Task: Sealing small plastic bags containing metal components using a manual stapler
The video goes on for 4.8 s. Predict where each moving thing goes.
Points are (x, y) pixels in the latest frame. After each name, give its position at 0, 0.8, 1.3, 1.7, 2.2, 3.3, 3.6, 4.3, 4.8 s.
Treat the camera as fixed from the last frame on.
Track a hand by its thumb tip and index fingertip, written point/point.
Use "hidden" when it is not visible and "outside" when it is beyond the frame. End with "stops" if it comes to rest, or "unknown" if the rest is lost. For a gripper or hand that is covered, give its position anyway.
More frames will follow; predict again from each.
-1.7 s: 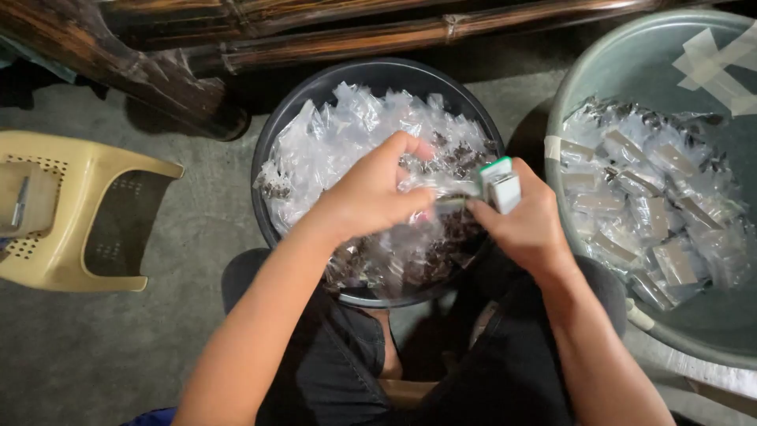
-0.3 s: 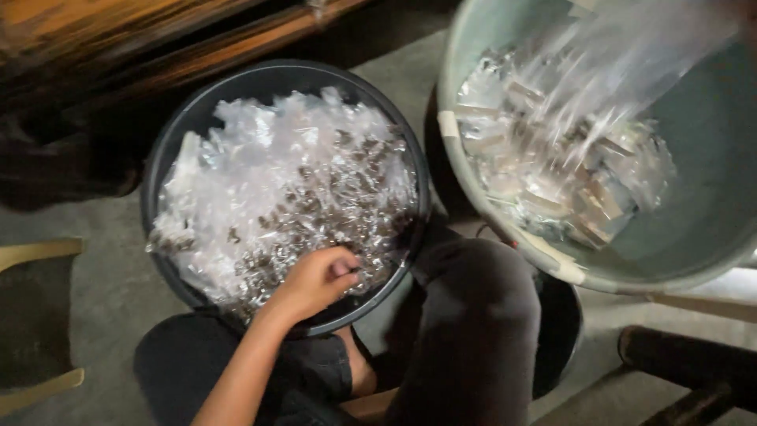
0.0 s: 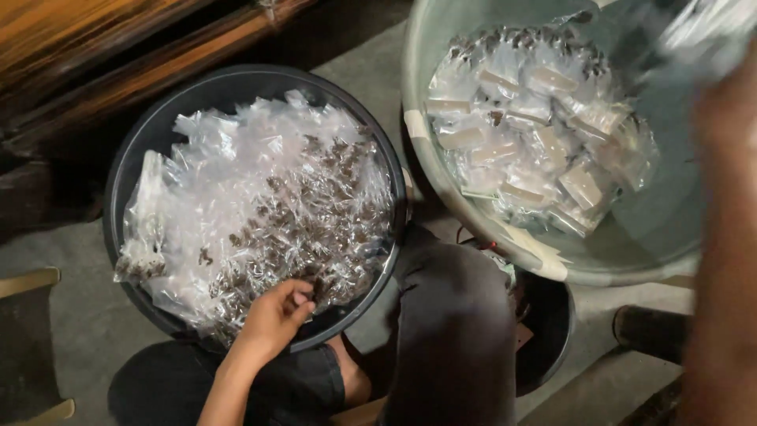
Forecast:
green and white stapler: (707, 30) (526, 299) (525, 283) (573, 292) hidden (399, 196) (315, 201) (227, 294) (303, 222)
card with small plastic bags: hidden hidden hidden hidden (576, 285) (334, 200) (257, 232) (138, 349) (150, 329)
left hand: (311, 306)/(313, 291) (324, 327)/(323, 308) (334, 322)/(332, 302) (317, 327)/(318, 305) (330, 347)/(339, 305) (192, 188)/(182, 196) (174, 233)/(161, 226) (78, 369)/(68, 392) (173, 336)/(138, 335)
right hand: (693, 110)/(738, 68) (518, 296)/(531, 300) (495, 285)/(504, 273) (552, 295)/(567, 285) (541, 289)/(559, 236) (355, 193)/(382, 168) (283, 226)/(297, 200) (185, 314)/(198, 281) (268, 201)/(277, 176)

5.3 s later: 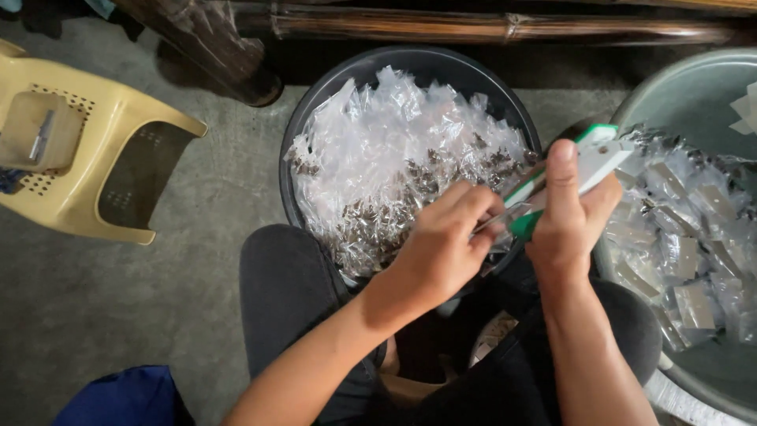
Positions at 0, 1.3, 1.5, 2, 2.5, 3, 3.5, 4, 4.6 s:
green and white stapler: (568, 175) (640, 180) (596, 179) (573, 173) (652, 203) (671, 192) (588, 150) (550, 155) (644, 164)
card with small plastic bags: (494, 222) (548, 165) (513, 183) (483, 168) (528, 211) (498, 190) (486, 197) (492, 216) (492, 200)
left hand: (497, 225)/(494, 222) (368, 155)/(371, 163) (398, 144)/(389, 153) (482, 211)/(447, 200) (506, 191)/(538, 204) (480, 192)/(478, 176) (476, 198)/(479, 193) (495, 202)/(490, 193) (481, 192)/(486, 187)
right hand: (563, 147)/(545, 181) (587, 169)/(626, 161) (537, 183)/(557, 179) (516, 163)/(551, 153) (566, 196)/(618, 184) (619, 151)/(645, 146) (598, 118)/(571, 131) (542, 128)/(538, 153) (673, 122)/(650, 136)

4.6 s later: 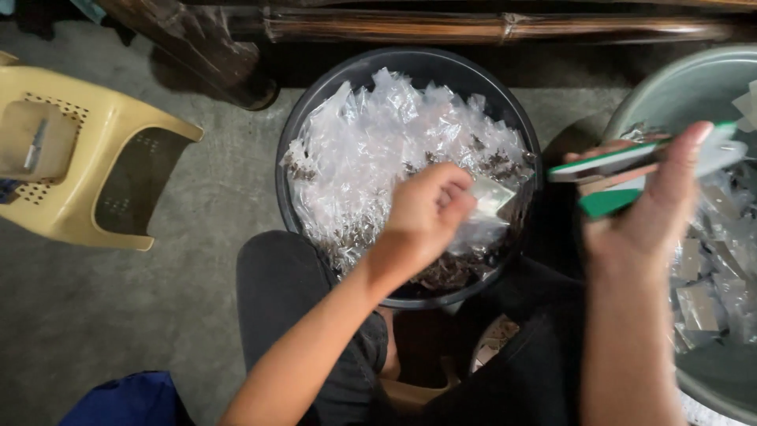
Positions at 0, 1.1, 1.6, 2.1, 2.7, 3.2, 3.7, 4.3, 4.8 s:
green and white stapler: (639, 168) (615, 188) (570, 176) (625, 212) (654, 194) (562, 159) (583, 161) (542, 170) (549, 211)
card with small plastic bags: (485, 207) (523, 184) (489, 173) (538, 226) (497, 206) (489, 227) (497, 208) (491, 231) (483, 205)
left hand: (474, 199)/(478, 194) (412, 160)/(400, 167) (524, 223)/(488, 207) (530, 206)/(568, 208) (495, 212)/(500, 187) (487, 220)/(484, 211) (483, 208)/(482, 209) (497, 223)/(491, 213) (471, 198)/(447, 178)
right hand: (667, 125)/(645, 138) (566, 188)/(599, 174) (510, 171)/(535, 168) (543, 208)/(589, 191) (624, 149)/(608, 164) (559, 122)/(546, 160) (608, 128)/(581, 146) (537, 131)/(531, 167) (499, 217)/(523, 203)

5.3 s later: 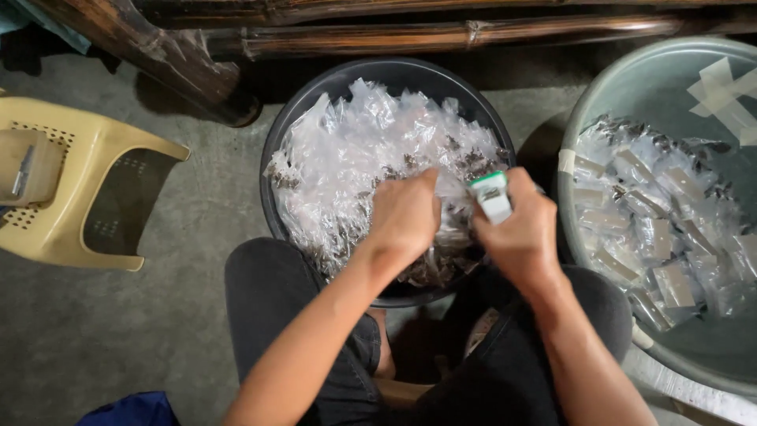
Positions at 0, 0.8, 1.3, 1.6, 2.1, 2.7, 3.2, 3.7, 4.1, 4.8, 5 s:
green and white stapler: (492, 198) (522, 192) (593, 200) outside (645, 179) (673, 417) (541, 335) (673, 400) (560, 190) (539, 192) (498, 186)
card with small plastic bags: (455, 201) (461, 217) (501, 232) (695, 136) (661, 161) hidden hidden hidden hidden hidden hidden
card with small plastic bags: hidden hidden hidden hidden hidden hidden hidden (649, 361) (487, 187) (470, 189) (442, 181)
left hand: (442, 209)/(436, 190) (456, 219)/(458, 141) (485, 265)/(474, 242) (428, 270)/(429, 260) (410, 276)/(409, 261) (422, 293)/(420, 277) (419, 285)/(420, 269) (598, 333)/(603, 288) (390, 148)/(398, 133) (392, 158)/(378, 159) (426, 164)/(412, 160)
right hand: (476, 203)/(492, 191) (486, 211)/(502, 199) (550, 215)/(570, 199) (749, 138)/outside (653, 197)/(668, 180) (655, 391)/(670, 405) (530, 332)/(537, 339) (649, 369)/(643, 369) (516, 189)/(535, 178) (496, 193)/(513, 184) (464, 189)/(483, 175)

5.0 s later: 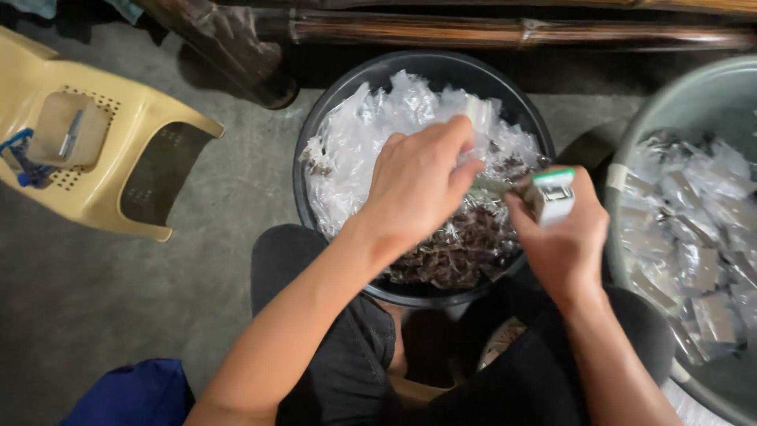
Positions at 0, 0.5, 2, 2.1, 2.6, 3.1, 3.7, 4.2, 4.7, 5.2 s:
green and white stapler: (551, 196) (631, 208) (600, 184) (614, 186) (589, 194) (596, 158) (642, 189) (662, 174) (552, 165) (605, 173)
card with small plastic bags: (491, 186) (540, 206) (511, 169) (531, 164) (506, 195) (491, 161) (515, 202) (511, 196) (485, 212) (458, 190)
left hand: (483, 167)/(468, 162) (524, 200)/(536, 213) (401, 145)/(405, 148) (349, 164)/(351, 181) (403, 154)/(391, 164) (486, 253)/(452, 243) (522, 249)/(534, 195) (499, 202)/(490, 182) (496, 209)/(482, 193) (450, 185)/(455, 164)
right hand: (514, 196)/(536, 184) (548, 204)/(592, 185) (539, 182)/(579, 165) (553, 178)/(591, 166) (531, 197)/(554, 183) (523, 173)/(554, 149) (561, 202)/(604, 167) (653, 125)/(633, 133) (553, 131)/(542, 160) (562, 152)/(574, 155)

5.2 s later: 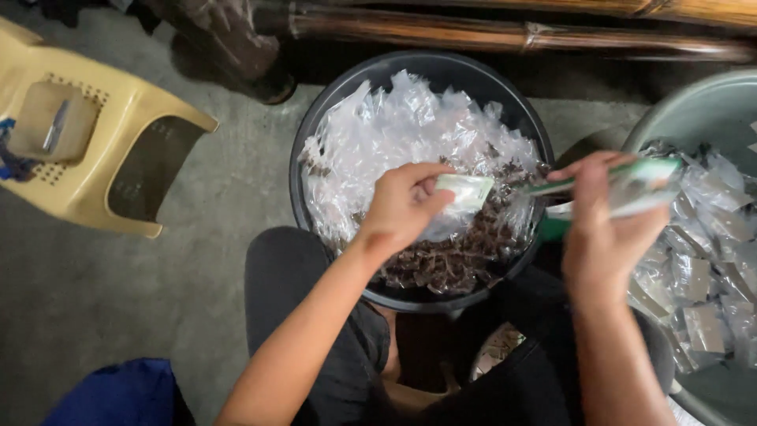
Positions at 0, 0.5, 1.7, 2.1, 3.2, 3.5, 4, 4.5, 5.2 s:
green and white stapler: (615, 189) (606, 203) (640, 169) (678, 216) (595, 162) (589, 175) (590, 210) (589, 231) (552, 231)
card with small plastic bags: (461, 198) (514, 196) (531, 138) (581, 211) (515, 223) (514, 223) (520, 227) (516, 200) (512, 200)
left hand: (453, 192)/(458, 170) (420, 150)/(429, 147) (538, 222)/(509, 186) (591, 201)/(633, 200) (508, 215)/(508, 204) (519, 223)/(508, 207) (521, 222)/(516, 212) (506, 193)/(479, 169) (490, 209)/(490, 178)
right hand: (571, 165)/(583, 169) (549, 203)/(572, 191) (570, 151)/(606, 152) (587, 203)/(640, 188) (597, 121)/(583, 159) (597, 131)/(575, 160) (661, 181)/(604, 185) (533, 217)/(558, 213) (521, 225)/(544, 217)

